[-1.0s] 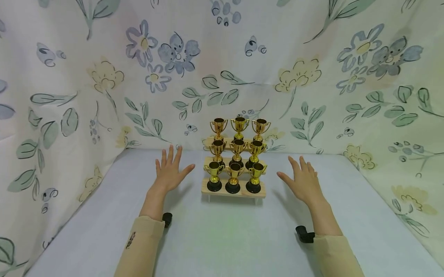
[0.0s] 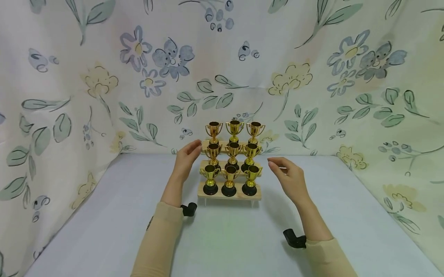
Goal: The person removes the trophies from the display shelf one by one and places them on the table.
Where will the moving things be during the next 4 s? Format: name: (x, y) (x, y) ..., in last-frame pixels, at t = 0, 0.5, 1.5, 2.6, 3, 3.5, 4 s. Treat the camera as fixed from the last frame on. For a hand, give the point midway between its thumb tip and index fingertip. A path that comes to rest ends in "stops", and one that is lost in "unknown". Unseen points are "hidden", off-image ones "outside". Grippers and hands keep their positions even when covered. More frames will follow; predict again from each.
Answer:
yellow-gold trophy: (250, 179) (250, 179) (250, 180) (263, 178) (271, 173) (274, 168) (273, 167)
right hand: (268, 162) (258, 167) (251, 171) (265, 169) (272, 164) (275, 158) (275, 158)

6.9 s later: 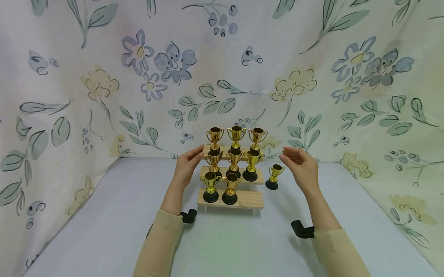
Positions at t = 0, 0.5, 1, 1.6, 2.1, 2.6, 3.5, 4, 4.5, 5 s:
copper-gold trophy: (230, 188) (230, 188) (230, 188) (230, 188) (230, 188) (230, 188) (232, 189) (238, 188) (245, 188) (253, 188)
right hand: (283, 153) (275, 156) (254, 168) (236, 175) (231, 178) (230, 179) (232, 179) (238, 179) (246, 179) (254, 179)

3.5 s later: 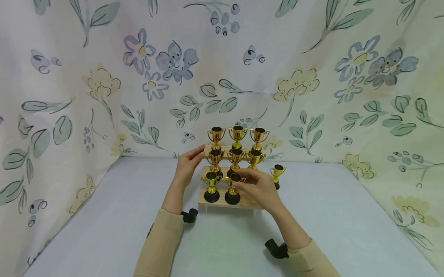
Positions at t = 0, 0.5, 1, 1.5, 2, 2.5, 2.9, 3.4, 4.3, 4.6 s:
copper-gold trophy: (233, 189) (239, 188) (246, 188) (254, 189) (262, 188) (269, 186) (274, 185) (282, 185) (290, 183) (292, 180)
right hand: (234, 179) (239, 179) (247, 179) (255, 179) (264, 177) (271, 176) (277, 175) (285, 174) (292, 172) (295, 170)

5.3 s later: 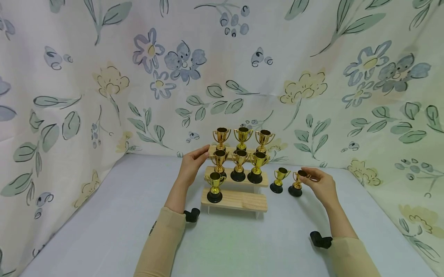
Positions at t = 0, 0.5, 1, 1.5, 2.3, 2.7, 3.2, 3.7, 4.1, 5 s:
right hand: (302, 173) (302, 173) (302, 173) (303, 173) (304, 169) (306, 163) (295, 158) (274, 163) (252, 170) (221, 177)

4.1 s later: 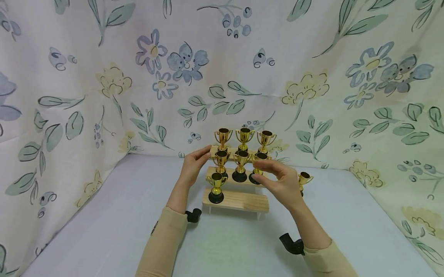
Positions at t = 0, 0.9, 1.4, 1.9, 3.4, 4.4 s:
yellow-gold trophy: (216, 188) (216, 188) (216, 188) (216, 188) (243, 192) (274, 188)
right hand: (254, 171) (222, 178) (216, 178) (214, 179) (244, 183) (278, 179)

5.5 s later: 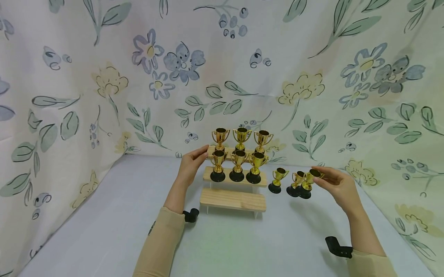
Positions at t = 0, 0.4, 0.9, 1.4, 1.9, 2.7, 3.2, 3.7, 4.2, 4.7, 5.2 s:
yellow-gold trophy: (309, 183) (316, 183) stops
right hand: (314, 175) (322, 174) (324, 174) (322, 176) (323, 178) (330, 166) (310, 157) (276, 157) (263, 157) (258, 156) (258, 157)

